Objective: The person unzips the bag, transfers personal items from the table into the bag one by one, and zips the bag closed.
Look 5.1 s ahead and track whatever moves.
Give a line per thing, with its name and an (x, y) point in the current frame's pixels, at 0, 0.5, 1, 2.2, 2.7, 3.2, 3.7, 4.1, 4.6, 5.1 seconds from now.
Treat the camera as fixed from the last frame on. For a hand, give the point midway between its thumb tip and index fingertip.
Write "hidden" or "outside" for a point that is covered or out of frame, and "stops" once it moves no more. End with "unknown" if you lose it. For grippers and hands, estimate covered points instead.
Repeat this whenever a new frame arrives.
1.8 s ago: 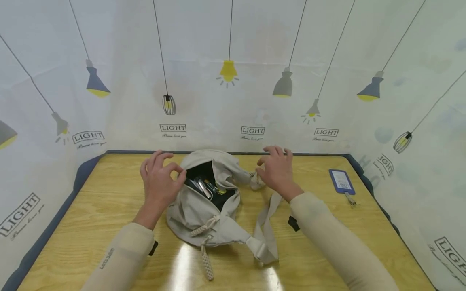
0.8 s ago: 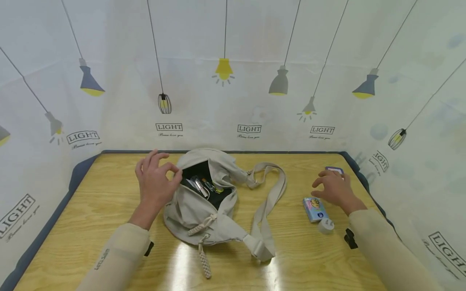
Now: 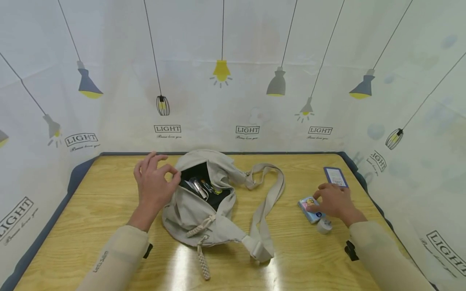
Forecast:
colorful tissue pack: (312, 209) (308, 206) (307, 201) (275, 179) (239, 177) (211, 178) (200, 181) (200, 186) (196, 181) (199, 173)
right hand: (306, 201) (304, 202) (303, 199) (274, 180) (240, 178) (215, 178) (208, 185) (209, 188) (207, 184) (205, 175)

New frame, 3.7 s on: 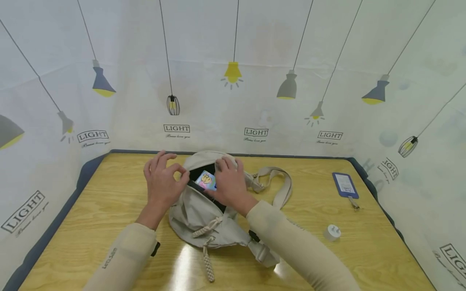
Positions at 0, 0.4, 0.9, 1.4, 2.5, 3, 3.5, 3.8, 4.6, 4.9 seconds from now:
right hand: (216, 187) (216, 189) (215, 185) (213, 176) (285, 166) (318, 175) (343, 189) (347, 195) (348, 203) (346, 204)

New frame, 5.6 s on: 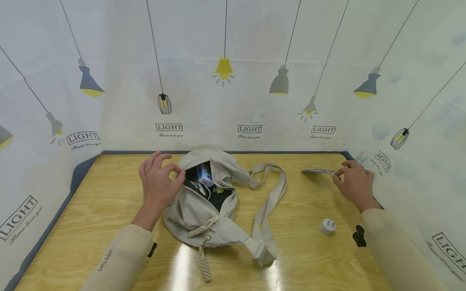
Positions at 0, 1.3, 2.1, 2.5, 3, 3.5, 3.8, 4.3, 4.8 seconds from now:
blue ID badge holder: (317, 171) (230, 163) (207, 174) (204, 172) (198, 175) stops
right hand: (330, 176) (253, 161) (226, 176) (219, 175) (208, 186) (209, 186) (217, 179) (247, 173) (285, 179)

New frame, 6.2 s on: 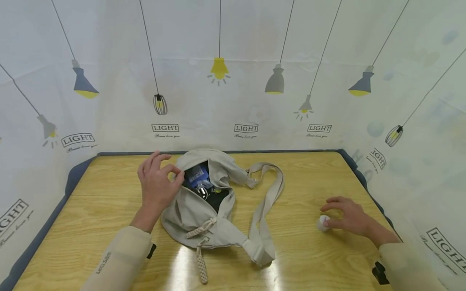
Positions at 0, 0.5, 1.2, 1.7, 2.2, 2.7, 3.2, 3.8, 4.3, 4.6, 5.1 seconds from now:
small white round jar: (324, 223) (325, 220) (312, 207) (278, 184) (246, 177) (214, 176) (197, 179) (187, 182) stops
right hand: (318, 213) (317, 217) (308, 204) (275, 183) (244, 178) (215, 176) (200, 178) (197, 180) (198, 177) (216, 171) (230, 185)

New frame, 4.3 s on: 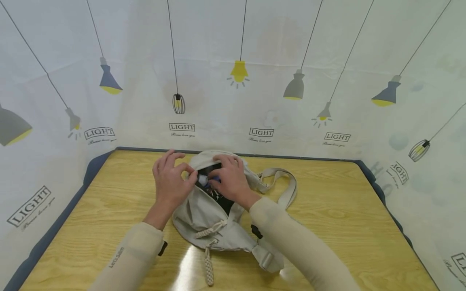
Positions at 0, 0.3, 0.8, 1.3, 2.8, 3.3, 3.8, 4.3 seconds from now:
light gray sling bag: (210, 201) (210, 201) (210, 201) (210, 200) (228, 202) stops
left hand: (196, 171) (196, 171) (197, 172) (198, 166) (246, 225) (244, 218) (247, 219) (249, 206)
right hand: (211, 178) (229, 173) (242, 188) (242, 175) (255, 184) (260, 214) (260, 230) (260, 227)

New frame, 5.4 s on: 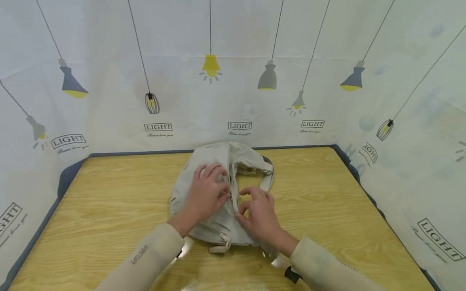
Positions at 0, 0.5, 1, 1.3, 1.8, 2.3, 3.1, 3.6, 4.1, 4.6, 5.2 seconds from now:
left hand: (228, 192) (230, 188) (225, 180) (222, 173) (224, 174) (224, 165) (222, 161) (220, 150) (218, 140) (212, 137) (211, 148)
right hand: (238, 214) (234, 199) (234, 195) (233, 198) (232, 184) (234, 189) (229, 180) (230, 185) (229, 189) (231, 189) (234, 184)

